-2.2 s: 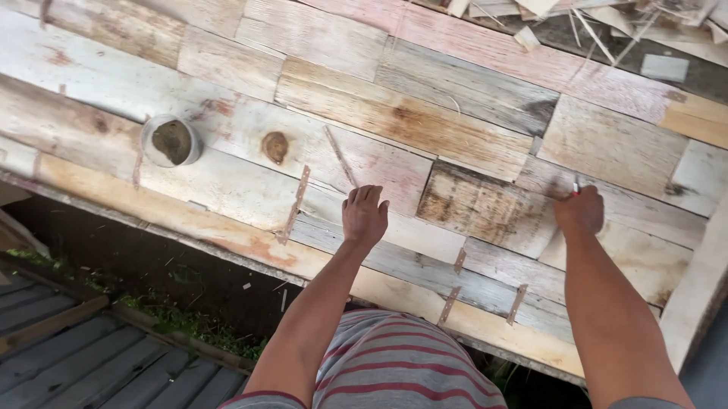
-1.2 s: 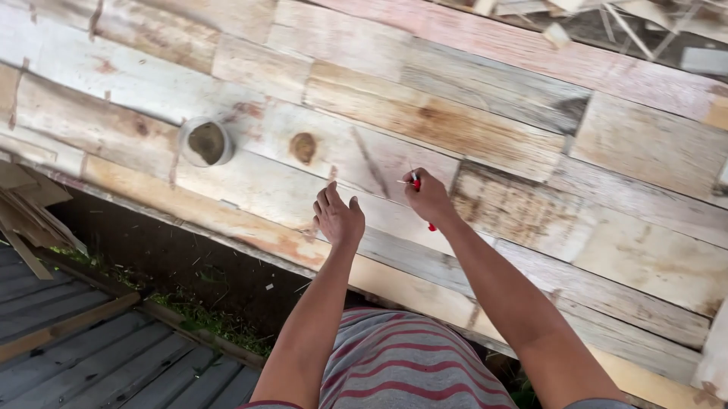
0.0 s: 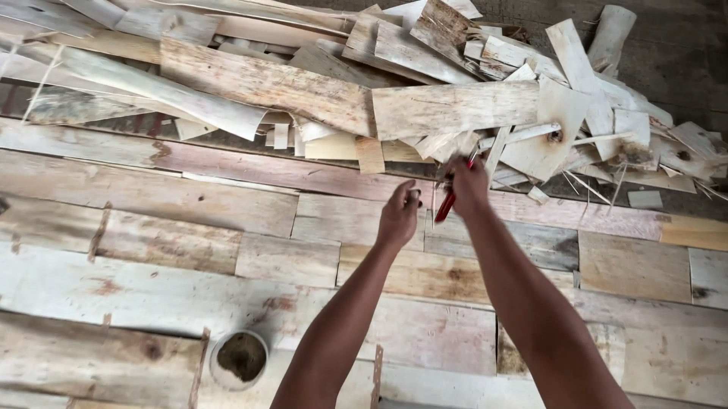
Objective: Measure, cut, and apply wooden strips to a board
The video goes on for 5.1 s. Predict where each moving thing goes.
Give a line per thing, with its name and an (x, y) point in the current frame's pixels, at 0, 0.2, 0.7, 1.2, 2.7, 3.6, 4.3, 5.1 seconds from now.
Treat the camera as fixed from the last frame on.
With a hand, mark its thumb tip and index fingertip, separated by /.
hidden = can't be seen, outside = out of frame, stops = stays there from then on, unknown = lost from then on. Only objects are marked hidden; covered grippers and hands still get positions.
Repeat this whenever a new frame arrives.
red utility knife: (450, 198) (458, 178) (462, 200) (483, 196) (583, 227) (581, 203) (617, 191) (563, 184)
narrow pale wood sliver: (472, 156) (453, 91) stops
small tan veneer scrap: (370, 155) (370, 155) (395, 158) (427, 135) stops
left hand: (417, 192)/(416, 183) (379, 162)/(366, 158) (380, 137)/(358, 157) (378, 159)/(384, 168) (475, 188)/(487, 199) (513, 167)/(513, 177) (542, 200)/(541, 196) (537, 199)/(537, 200)
right hand: (451, 159)/(453, 158) (465, 133)/(470, 138) (483, 161)/(485, 169) (488, 156)/(497, 157) (598, 203)/(615, 202) (585, 176)/(585, 174) (597, 186)/(616, 194) (557, 188)/(566, 191)

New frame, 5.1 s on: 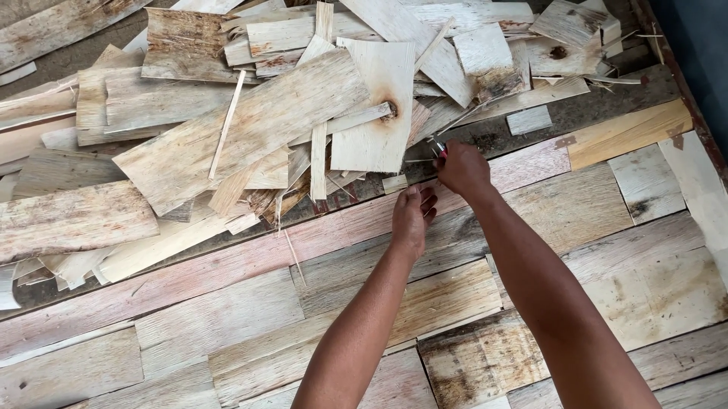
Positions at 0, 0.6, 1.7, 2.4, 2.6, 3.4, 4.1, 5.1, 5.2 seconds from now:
red utility knife: (440, 152) (434, 89) (395, 208) (366, 271) (341, 234) outside outside outside outside
left hand: (414, 188)/(419, 184) (402, 186)/(412, 181) (318, 244)/(306, 248) (317, 257)/(318, 253) (301, 260)/(303, 251) outside outside outside outside
right hand: (435, 160)/(448, 157) (423, 100)/(436, 65) (389, 210)/(388, 197) (338, 256)/(340, 256) (319, 187)/(321, 199) outside outside outside outside

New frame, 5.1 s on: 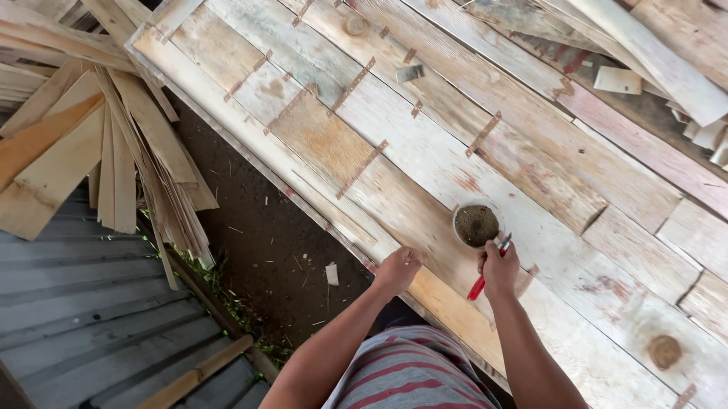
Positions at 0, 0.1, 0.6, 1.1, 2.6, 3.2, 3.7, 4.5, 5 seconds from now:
red utility knife: (486, 274) (470, 262) (484, 169) (420, 90) (477, 11) outside outside outside outside
plastic cup with brown sponge: (477, 225) (460, 210) (437, 192) stops
small grey metal block: (409, 74) (409, 74) (409, 74) (420, 78) outside stops
left hand: (418, 262)/(419, 258) (409, 249)/(408, 244) (386, 160)/(387, 159) (384, 85)/(389, 83) (438, 13)/(444, 14) outside outside outside outside
right hand: (490, 244)/(492, 240) (474, 227)/(474, 225) (462, 140)/(478, 151) (402, 77)/(435, 75) (474, 17)/(479, 2) outside outside outside outside

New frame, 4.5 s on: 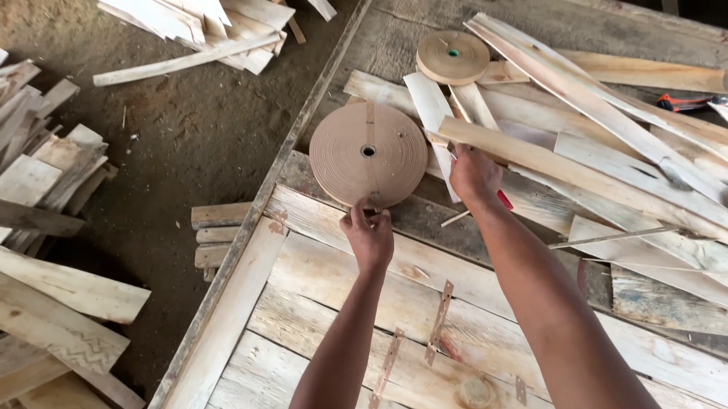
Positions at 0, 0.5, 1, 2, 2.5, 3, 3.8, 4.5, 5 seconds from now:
red utility knife: (483, 182) (467, 228) (486, 388) outside outside outside outside outside outside
large roll of brown paper tape: (369, 152) (378, 165) (395, 180) (422, 211) (418, 212) (420, 223) (406, 201) (410, 211) (405, 205)
length of perforated brown tape: hidden (450, 192) (471, 281) (528, 397) outside outside outside outside outside
left hand: (386, 216)/(366, 199) (408, 234)/(379, 218) (460, 295)/(449, 282) outside outside outside outside outside outside
right hand: (455, 160)/(460, 158) (465, 234)/(469, 237) (485, 397)/(489, 399) outside outside outside outside outside outside

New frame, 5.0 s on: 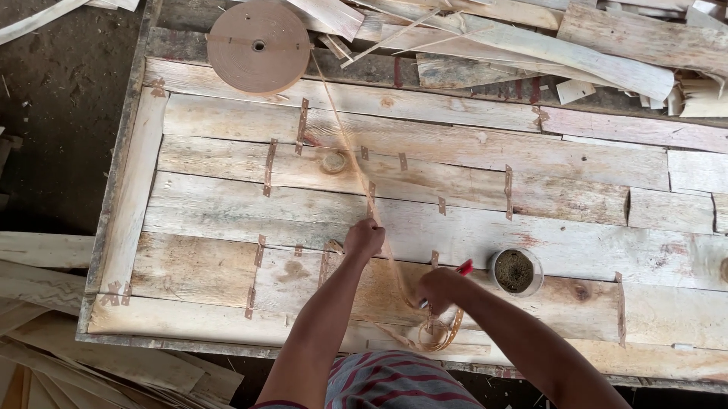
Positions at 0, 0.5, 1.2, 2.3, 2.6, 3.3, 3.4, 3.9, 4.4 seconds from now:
red utility knife: (447, 283) (396, 180) (399, 169) (453, 300) (490, 322) (588, 345) (607, 350) outside outside
plastic cup with brown sponge: (515, 272) (515, 272) (515, 272) (515, 272) (515, 272) (609, 299) (635, 305) (712, 324) outside
length of perforated brown tape: (396, 270) (396, 264) (403, 241) (435, 329) (446, 330) (564, 343) (584, 342) (706, 377) outside
left hand: (381, 232)/(382, 234) (375, 215)/(375, 219) (381, 165)/(378, 167) (455, 259)/(454, 264) (476, 268)/(474, 269) (594, 311)/(587, 311) (618, 318)/(612, 318) (698, 333)/(687, 329) outside
right hand: (433, 315)/(430, 304) (377, 189)/(392, 177) (388, 168)/(390, 171) (450, 258)/(455, 260) (477, 284)/(480, 279) (592, 310)/(588, 314) (618, 317)/(609, 317) outside outside

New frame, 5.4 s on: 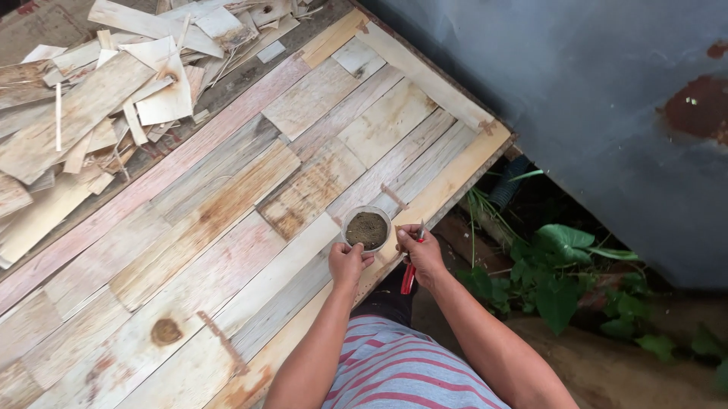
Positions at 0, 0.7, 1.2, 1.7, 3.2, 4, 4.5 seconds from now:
red utility knife: (413, 261) (476, 171) (485, 153) (489, 152) (424, 180) (417, 182) (417, 182)
plastic cup with brown sponge: (366, 229) (394, 140) stops
length of perforated brown tape: (396, 259) (456, 168) (466, 156) (473, 156) (389, 181) (399, 142) (396, 136)
left hand: (360, 244)/(355, 249) (396, 151)/(395, 159) (461, 146)/(447, 134) (455, 148)/(437, 135) (368, 173)/(372, 174) (371, 125)/(373, 126) (358, 119)/(360, 119)
right hand: (398, 233)/(401, 230) (458, 149)/(460, 147) (462, 138)/(461, 138) (464, 139)/(464, 140) (414, 191)/(401, 181) (422, 158)/(424, 167) (430, 152)/(430, 163)

